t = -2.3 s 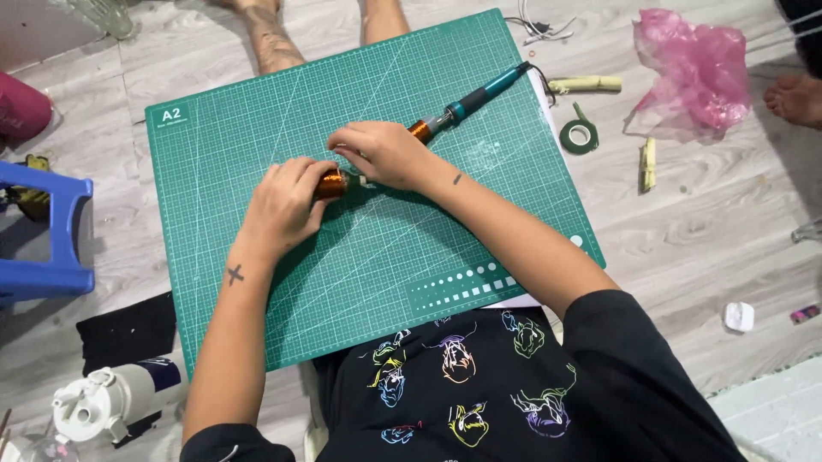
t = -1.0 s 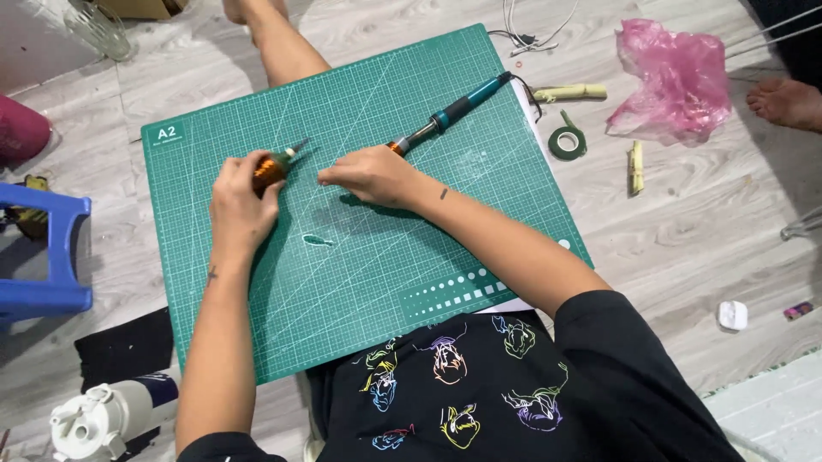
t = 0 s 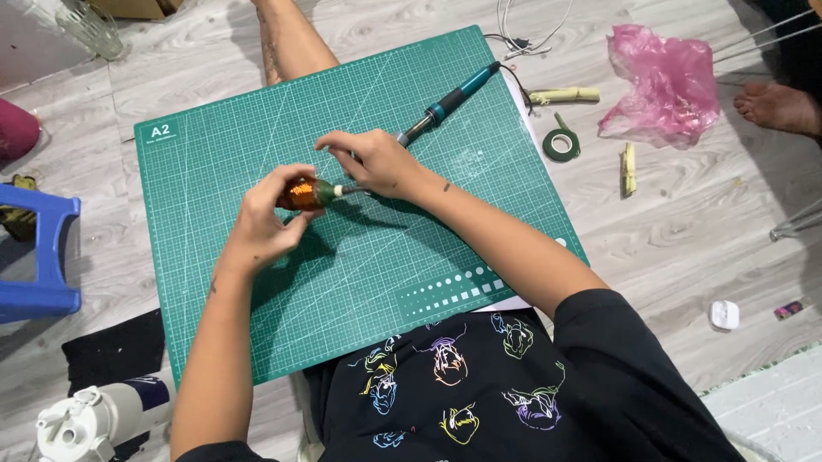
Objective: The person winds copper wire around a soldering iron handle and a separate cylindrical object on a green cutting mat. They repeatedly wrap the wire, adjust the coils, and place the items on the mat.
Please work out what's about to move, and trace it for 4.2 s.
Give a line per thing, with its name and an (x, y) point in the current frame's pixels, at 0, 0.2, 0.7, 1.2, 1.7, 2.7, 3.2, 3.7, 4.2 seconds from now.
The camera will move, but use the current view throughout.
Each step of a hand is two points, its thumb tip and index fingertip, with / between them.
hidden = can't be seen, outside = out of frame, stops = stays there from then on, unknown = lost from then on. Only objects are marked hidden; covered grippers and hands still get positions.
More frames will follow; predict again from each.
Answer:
green bottle-shaped tool wound with copper wire: (308, 194) (290, 175) (277, 159) (278, 163) (279, 170) (236, 162) (263, 172) (185, 155) (125, 151)
left hand: (320, 213)/(319, 171) (313, 191)/(295, 148) (299, 166)/(271, 136) (301, 175)/(275, 139) (301, 183)/(284, 151) (252, 172)/(230, 140) (274, 183)/(263, 148) (208, 164)/(181, 128) (155, 146)/(126, 124)
right hand: (336, 147)/(317, 145) (336, 164)/(323, 161) (334, 178)/(324, 172) (340, 169)/(325, 165) (341, 155)/(335, 151) (334, 128)/(313, 101) (319, 159)/(297, 143) (337, 195)/(321, 194) (321, 212)/(312, 211)

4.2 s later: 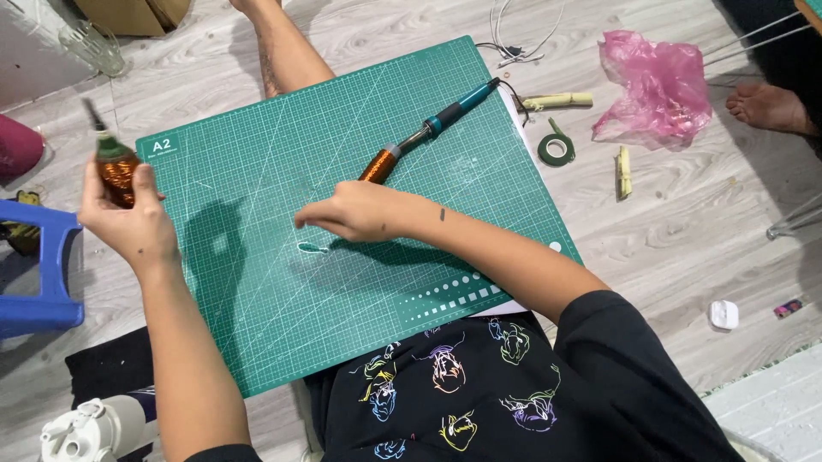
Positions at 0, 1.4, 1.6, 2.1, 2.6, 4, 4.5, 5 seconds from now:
green bottle-shaped tool wound with copper wire: (117, 169) (309, 200) (319, 204) (267, 183) (304, 199) (306, 196) (278, 174) (315, 206)
teal soldering iron: (444, 118) (444, 118) (444, 118) (444, 118) (444, 118) (444, 118) (438, 124) (437, 137)
left hand: (147, 163)/(118, 143) (314, 211)/(296, 171) (322, 216)/(299, 186) (277, 201)/(251, 164) (313, 207)/(280, 203) (306, 205)/(289, 198) (280, 192)/(259, 174) (312, 216)/(305, 180)
right hand: (312, 224)/(302, 224) (305, 177)/(306, 182) (313, 161)/(303, 172) (311, 214)/(300, 222) (290, 144)/(281, 160) (306, 167)/(299, 182) (311, 202)/(302, 212) (314, 169)/(301, 181)

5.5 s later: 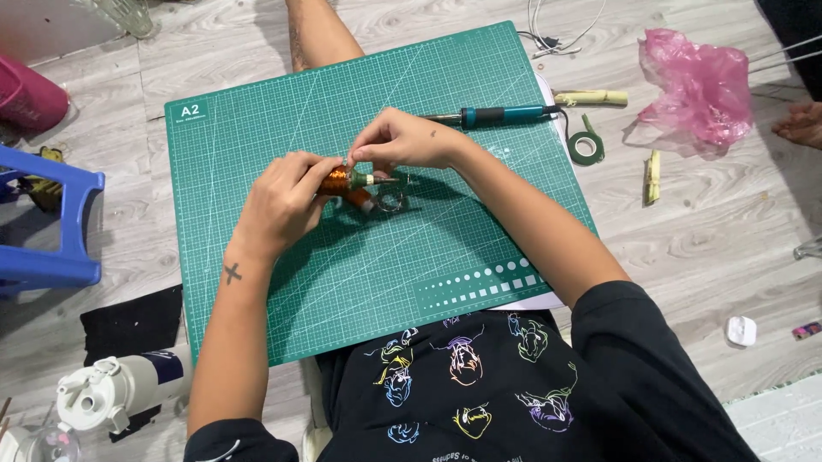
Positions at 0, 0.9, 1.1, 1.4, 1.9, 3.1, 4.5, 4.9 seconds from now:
green bottle-shaped tool wound with copper wire: (338, 181) (307, 154) (298, 153) (248, 145) (220, 140) (215, 142) (292, 163) (291, 155)
gray spool of copper wire: (360, 198) (360, 198) (360, 198) (332, 201) (353, 140) (439, 102) stops
teal soldering iron: (482, 117) (482, 117) (482, 117) (482, 117) (482, 117) (462, 120) (507, 102) (507, 102)
left hand: (335, 184)/(335, 160) (335, 165)/(316, 132) (327, 166)/(307, 130) (277, 151)/(265, 131) (252, 143)/(238, 129) (244, 144)/(231, 131) (323, 175)/(301, 136) (317, 169)/(296, 133)
right hand: (356, 158)/(343, 165) (351, 173)/(334, 180) (335, 212)/(313, 211) (351, 195)/(325, 178) (359, 147)/(358, 122) (409, 139)/(396, 105) (339, 174)/(317, 117) (340, 184)/(327, 188)

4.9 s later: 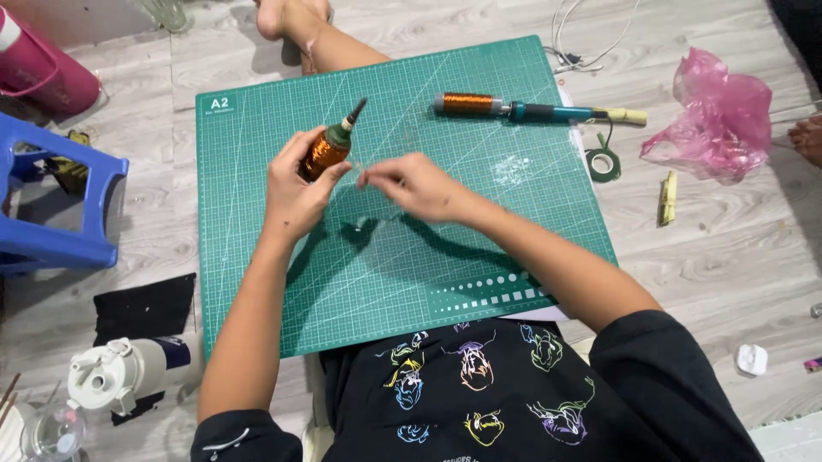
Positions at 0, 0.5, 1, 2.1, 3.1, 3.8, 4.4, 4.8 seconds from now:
green bottle-shaped tool wound with copper wire: (329, 150) (377, 186) (371, 173) (361, 167) (353, 161) (396, 200) (379, 180) (404, 198)
left hand: (352, 164)/(335, 129) (363, 198)/(376, 163) (369, 193)/(376, 151) (372, 185)/(361, 137) (362, 177)/(337, 145) (394, 216)/(389, 179) (369, 198)/(378, 164) (392, 205)/(409, 180)
right hand: (372, 181)/(358, 184) (402, 167)/(390, 165) (402, 188)/(400, 187) (397, 193)/(392, 196) (396, 190)/(388, 192) (410, 166)/(404, 171) (403, 176)/(405, 177) (412, 170)/(404, 176)

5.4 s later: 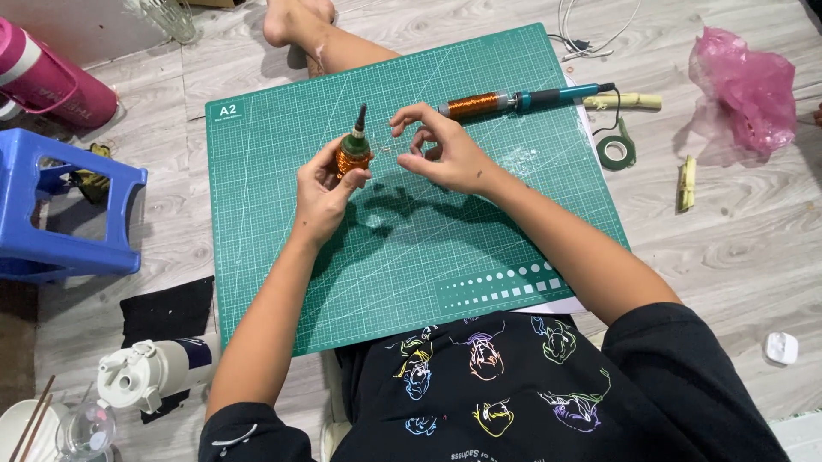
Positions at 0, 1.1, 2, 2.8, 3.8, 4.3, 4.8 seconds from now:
green bottle-shaped tool wound with copper wire: (353, 153) (342, 153) (349, 154) (368, 167) (366, 164) stops
left hand: (369, 170)/(359, 136) (345, 156)/(352, 139) (348, 155)/(358, 136) (372, 169)/(377, 154) (373, 170)/(376, 154) (372, 170)/(373, 153) (368, 167)/(369, 151)
right hand: (399, 155)/(393, 123) (391, 150)/(386, 127) (380, 180)/(376, 119) (418, 110)/(395, 121) (473, 68)/(471, 32) (487, 72)/(473, 36) (471, 81)/(469, 35)

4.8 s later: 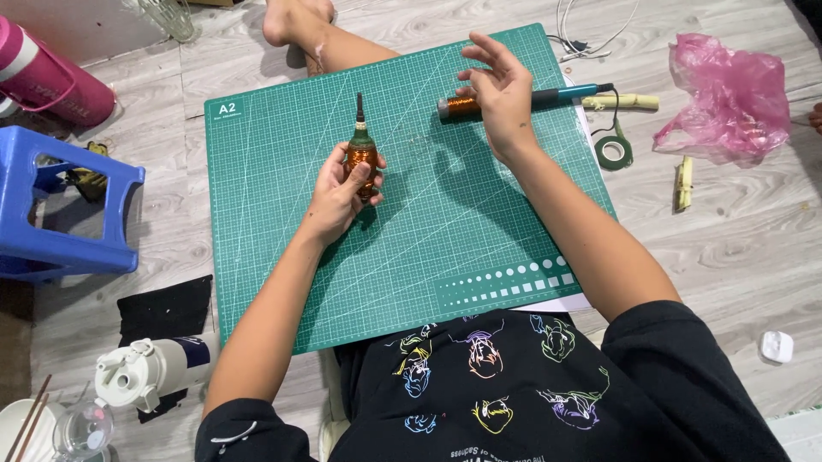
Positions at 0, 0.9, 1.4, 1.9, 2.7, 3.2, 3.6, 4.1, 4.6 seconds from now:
right hand: (471, 79)/(470, 34) (393, 138)/(386, 119) (403, 138)/(405, 134) (408, 138)/(404, 145) (411, 153)/(394, 141) (409, 150)/(396, 139) (404, 144)/(398, 138) (409, 139)/(396, 128) (405, 149)/(400, 144)

